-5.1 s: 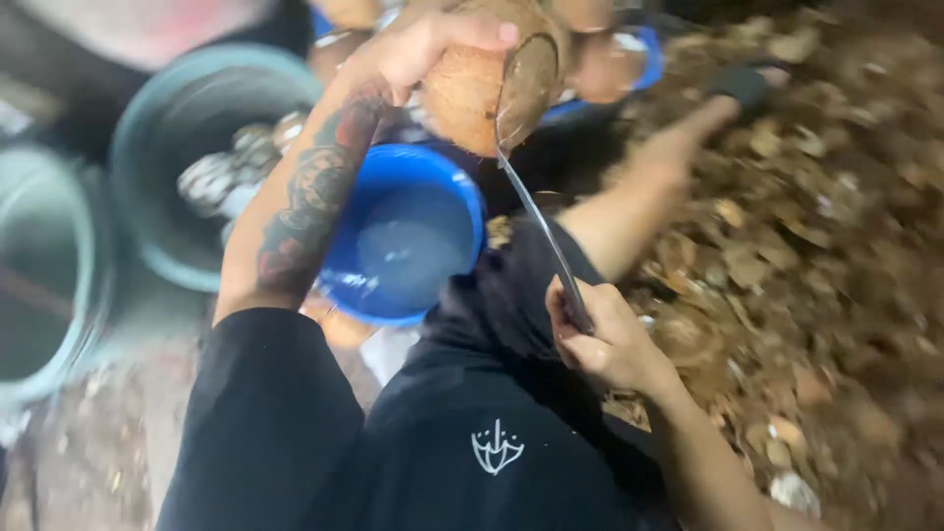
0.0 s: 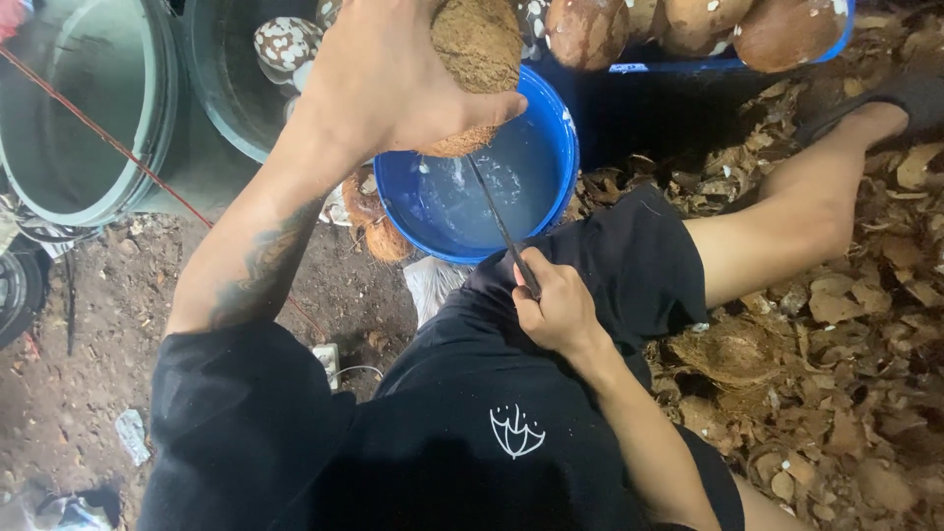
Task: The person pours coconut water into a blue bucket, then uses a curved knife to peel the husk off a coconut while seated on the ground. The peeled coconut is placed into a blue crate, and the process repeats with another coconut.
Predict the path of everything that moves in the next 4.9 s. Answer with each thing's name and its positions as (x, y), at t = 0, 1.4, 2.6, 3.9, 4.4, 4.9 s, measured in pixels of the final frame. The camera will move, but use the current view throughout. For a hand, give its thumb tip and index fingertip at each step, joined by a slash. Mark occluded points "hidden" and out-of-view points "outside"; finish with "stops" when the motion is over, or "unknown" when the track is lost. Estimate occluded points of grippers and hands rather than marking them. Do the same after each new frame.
brown coconut: (465, 71) (489, 21) (776, 290) (772, 288) (759, 290) (750, 294)
curved knife: (503, 229) (658, 238) (753, 398) (711, 377) (690, 461) outside
left hand: (519, 101)/outside outside (812, 259)/(799, 274) (820, 250)/(786, 285) (803, 253)/(769, 287) (791, 245)/(779, 283)
right hand: (523, 287)/(522, 282) (605, 270)/(633, 262) (684, 396)/(694, 396) (658, 369)/(671, 371) (686, 382)/(693, 377) (730, 429)/(716, 439)

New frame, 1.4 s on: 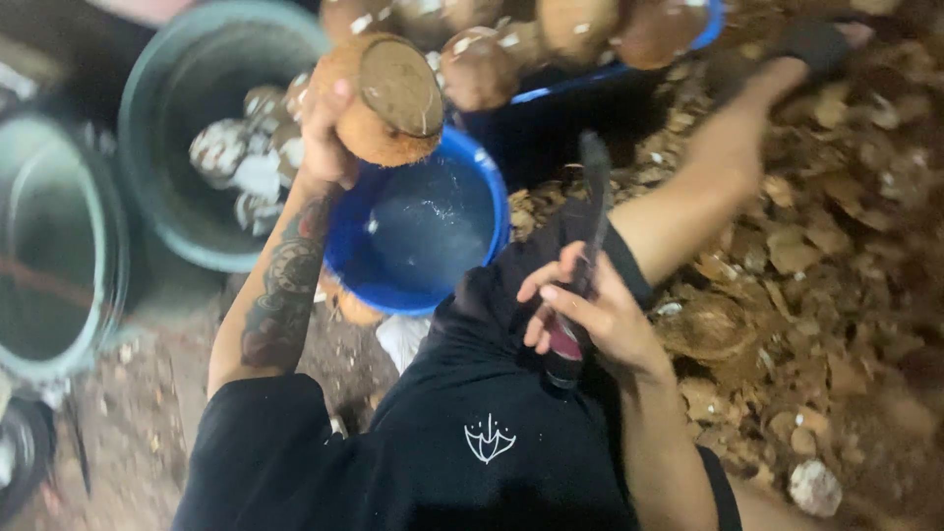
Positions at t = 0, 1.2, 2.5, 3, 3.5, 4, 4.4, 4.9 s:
brown coconut: (379, 99) (732, 257) (727, 257) (718, 261) (710, 267) (719, 254) (717, 255) (721, 246)
curved knife: (584, 251) (737, 368) (696, 356) (691, 448) outside (787, 400) (703, 334) (686, 325)
left hand: (347, 82)/(365, 38) (753, 221)/(751, 235) (756, 212)/(741, 250) (744, 217)/(728, 254) (731, 213)/(735, 248) (735, 195)/(741, 231) (740, 210)/(736, 240) (737, 199)/(743, 229)
right hand: (545, 293)/(569, 279) (671, 384)/(679, 382) (642, 362)/(657, 360) (666, 370)/(672, 364) (704, 413)/(693, 426) (700, 386)/(664, 402) (643, 357)/(636, 367) (645, 356)/(643, 358)

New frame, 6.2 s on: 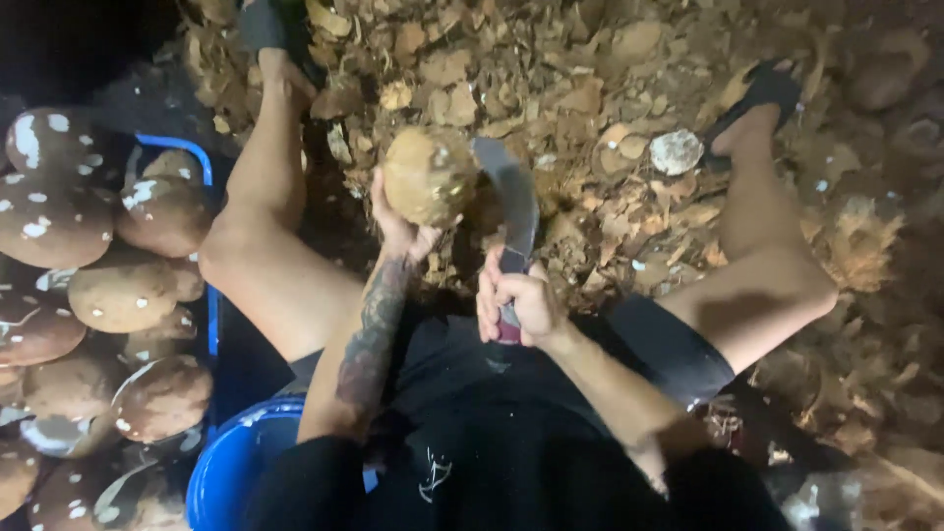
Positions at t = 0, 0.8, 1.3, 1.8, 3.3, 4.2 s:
brown coconut: (428, 176) (431, 194) (419, 201) (420, 198) (434, 205) (426, 202)
curved knife: (515, 229) (624, 348) (529, 221) (502, 250) (488, 250) (696, 294)
left hand: (380, 164)/(422, 153) (388, 165)/(427, 163) (365, 174)/(411, 160) (374, 172)/(408, 156) (390, 171)/(422, 162) (393, 170)/(419, 173)
right hand: (495, 300)/(501, 291) (513, 298)/(516, 305) (507, 302)/(515, 322) (488, 312)/(505, 339) (495, 299)/(500, 298) (529, 317)/(544, 326)

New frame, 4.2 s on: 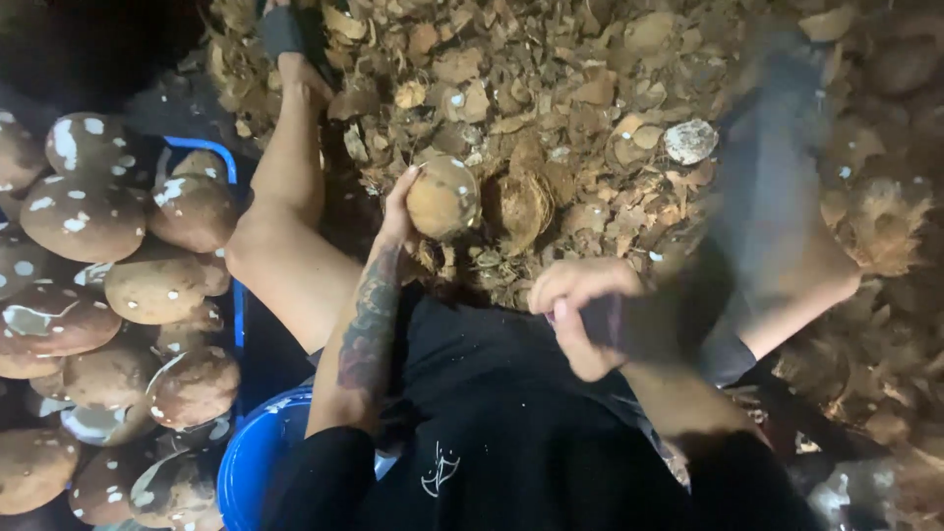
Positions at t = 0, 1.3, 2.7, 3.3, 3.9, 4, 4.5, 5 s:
brown coconut: (443, 198) (436, 192) (449, 191) (435, 186) (427, 180) (436, 194) (423, 172) (432, 177)
curved knife: (715, 273) (669, 387) (489, 238) (486, 230) (474, 234) (482, 246) (496, 236) (484, 231)
left hand: (411, 166)/(436, 170) (399, 165)/(432, 162) (404, 163)/(432, 131) (403, 163)/(435, 159) (400, 174)/(418, 164) (405, 178)/(421, 167) (386, 164)/(411, 151) (403, 162)/(425, 157)
right hand: (547, 300)/(562, 309) (522, 300)/(529, 314) (503, 304)/(504, 304) (514, 300)/(523, 317) (497, 283)/(502, 293) (496, 299)/(504, 317) (496, 284)/(499, 260) (496, 287)/(502, 300)

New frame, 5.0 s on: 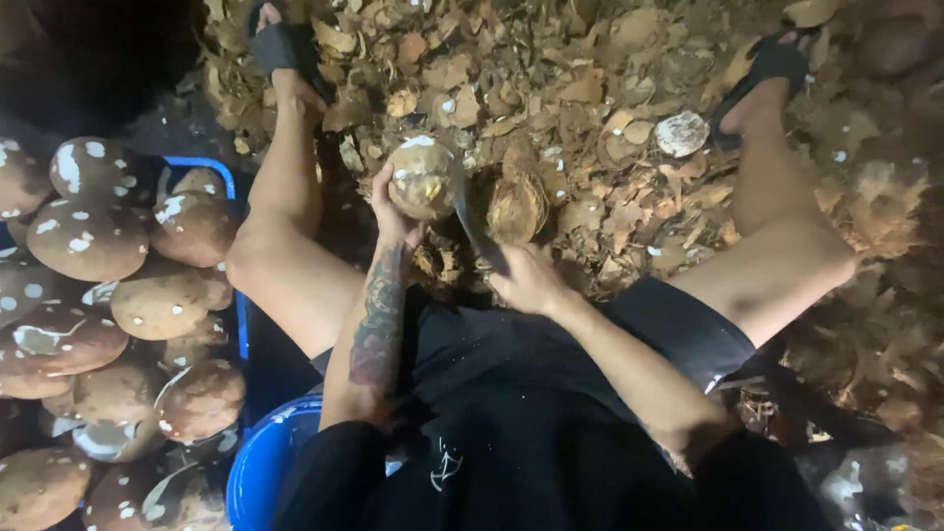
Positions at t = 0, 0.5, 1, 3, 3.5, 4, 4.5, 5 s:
curved knife: (475, 227) (598, 178) (528, 210) (505, 208) (505, 226) (501, 220) (467, 226) (551, 270)
left hand: (393, 164)/(415, 158) (360, 166)/(407, 145) (358, 171)/(396, 156) (370, 175)/(405, 152) (373, 168)/(403, 151) (366, 170)/(398, 152) (383, 163)/(401, 145) (383, 170)/(398, 150)
right hand: (490, 282)/(497, 294) (509, 285)/(521, 308) (520, 278)/(530, 296) (485, 293)/(491, 285) (502, 283)/(507, 303) (490, 275)/(505, 307) (484, 275)/(492, 279) (478, 272)/(484, 281)

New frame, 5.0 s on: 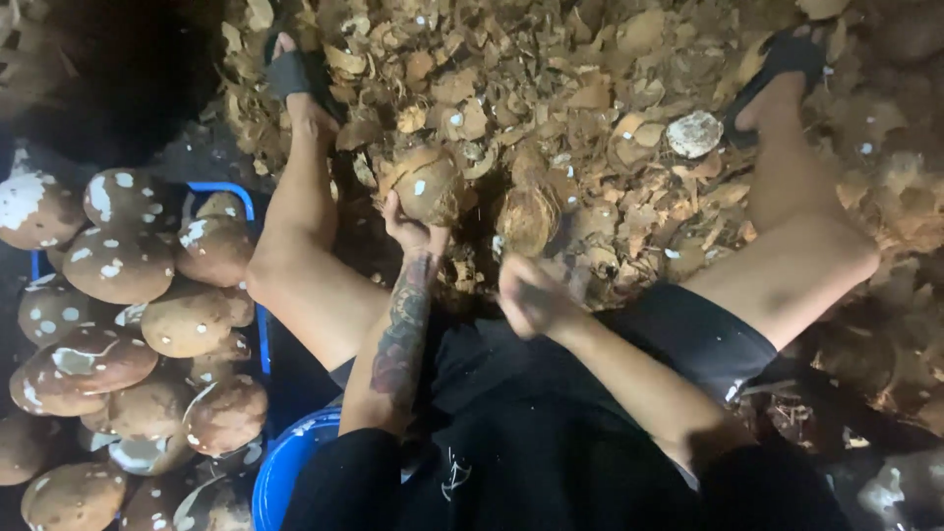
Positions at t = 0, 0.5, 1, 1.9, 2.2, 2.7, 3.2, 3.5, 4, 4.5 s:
brown coconut: (425, 186) (431, 199) (429, 192) (451, 201) (459, 198) (444, 202) (451, 215) (446, 213) stops
curved knife: (561, 283) (642, 381) (583, 182) (495, 240) (567, 225) (520, 227) (527, 253) (726, 223) (494, 252) (481, 276)
left hand: (393, 190)/(408, 169) (390, 182)/(426, 177) (370, 190)/(415, 164) (421, 177)/(449, 178) (424, 177)/(453, 175) (405, 180)/(440, 174) (417, 188)/(448, 180) (399, 189)/(441, 172) (399, 178)/(443, 173) (397, 174)/(434, 168)
right hand: (487, 288)/(494, 296) (519, 285)/(522, 299) (529, 286)/(533, 303) (525, 299)/(532, 296) (533, 317)/(545, 332) (533, 296)/(546, 308) (530, 306)/(544, 327) (563, 318)/(581, 331) (518, 313)/(522, 309) (482, 335)/(499, 343)

